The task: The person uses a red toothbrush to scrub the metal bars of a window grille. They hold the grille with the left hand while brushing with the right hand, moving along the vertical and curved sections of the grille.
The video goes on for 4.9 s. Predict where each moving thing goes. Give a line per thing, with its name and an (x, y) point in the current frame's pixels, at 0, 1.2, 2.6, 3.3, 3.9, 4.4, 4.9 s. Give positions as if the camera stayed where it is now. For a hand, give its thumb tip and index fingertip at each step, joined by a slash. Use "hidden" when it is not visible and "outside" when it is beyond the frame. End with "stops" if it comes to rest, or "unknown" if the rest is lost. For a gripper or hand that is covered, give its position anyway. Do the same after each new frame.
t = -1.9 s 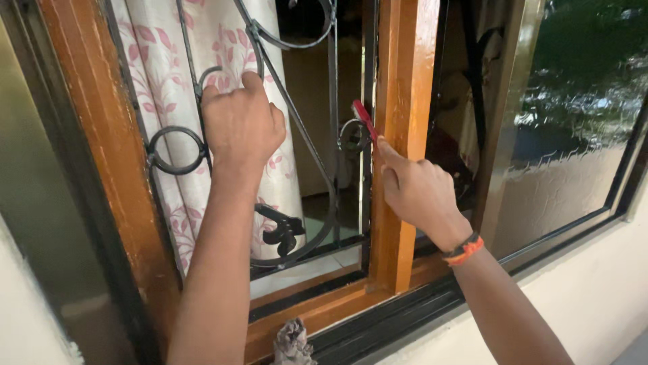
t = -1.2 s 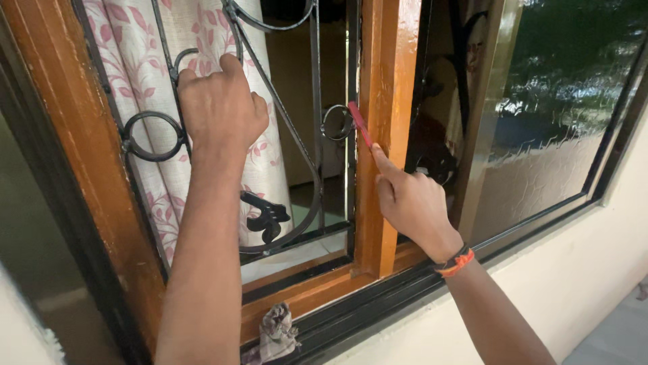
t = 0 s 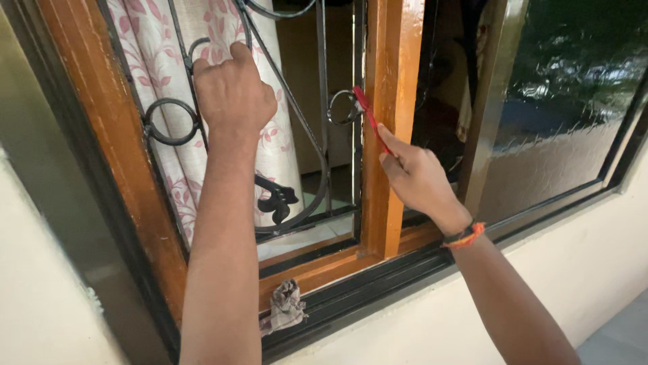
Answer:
red toothbrush: (374, 122) (342, 55) outside hidden hidden hidden (382, 9)
left hand: (250, 84)/(238, 65) (246, 78)/(234, 59) (242, 80)/(228, 60) (238, 75)/(229, 60) (246, 78)/(229, 62) stops
right hand: (385, 155)/(380, 124) (354, 75)/(344, 55) outside outside outside outside (385, 19)/(371, 24)

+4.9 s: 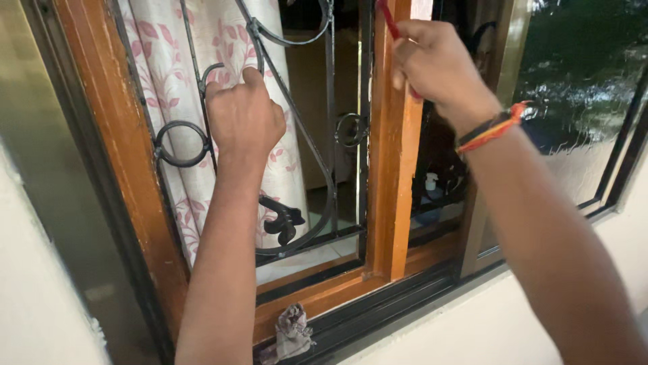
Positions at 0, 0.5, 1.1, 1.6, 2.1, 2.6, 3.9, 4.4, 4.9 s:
red toothbrush: (395, 35) (354, 13) (362, 2) outside outside outside outside outside outside
left hand: (263, 102)/(250, 89) (258, 98)/(246, 87) (262, 98)/(247, 88) (262, 102)/(250, 91) (262, 98)/(252, 89) (261, 103)/(243, 91) outside outside outside
right hand: (398, 45)/(383, 50) (356, 25)/(353, 14) (372, 10)/(364, 17) outside outside outside outside outside outside

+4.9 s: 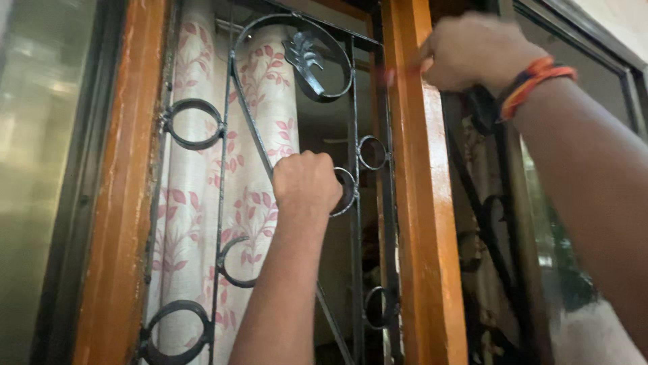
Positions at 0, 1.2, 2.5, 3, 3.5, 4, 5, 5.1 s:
red toothbrush: (407, 73) hidden (377, 101) (382, 137) (390, 108) (359, 84) (374, 76) (381, 69)
left hand: (323, 177)/(319, 177) (323, 187)/(315, 183) (321, 194)/(314, 192) stops
right hand: (430, 73)/(411, 67) (400, 108)/(406, 94) (389, 96)/(382, 96) (403, 131)/(399, 133) (409, 108)/(398, 100) (369, 90)/(361, 88) (382, 91)/(380, 75) (386, 88)/(384, 65)

